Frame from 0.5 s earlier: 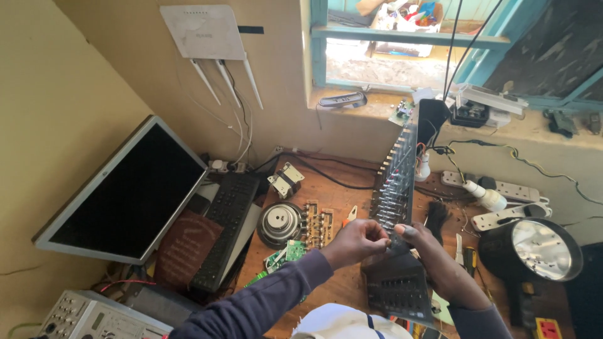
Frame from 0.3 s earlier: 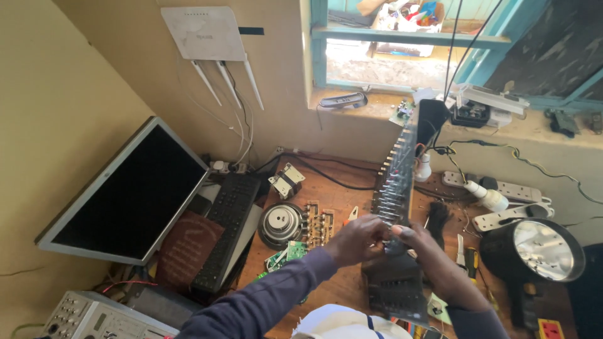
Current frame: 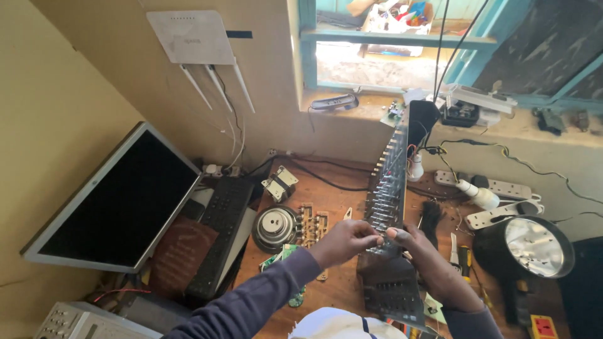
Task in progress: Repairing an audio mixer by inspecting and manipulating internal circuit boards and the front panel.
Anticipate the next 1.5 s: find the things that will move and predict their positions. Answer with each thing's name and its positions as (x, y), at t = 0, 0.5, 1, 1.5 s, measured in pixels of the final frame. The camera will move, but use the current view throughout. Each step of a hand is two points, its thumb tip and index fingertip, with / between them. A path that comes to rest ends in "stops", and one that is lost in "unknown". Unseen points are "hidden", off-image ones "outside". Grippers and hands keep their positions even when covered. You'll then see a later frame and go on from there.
black mixer front panel with circuit board: (388, 215) (390, 215) (401, 219) (419, 218)
left hand: (382, 239)/(378, 241) (381, 248)/(379, 245) (384, 247)/(387, 242) (401, 250)/(404, 247)
right hand: (392, 230)/(377, 228) (389, 230)/(376, 228) (394, 233)/(395, 225) (411, 233)/(415, 226)

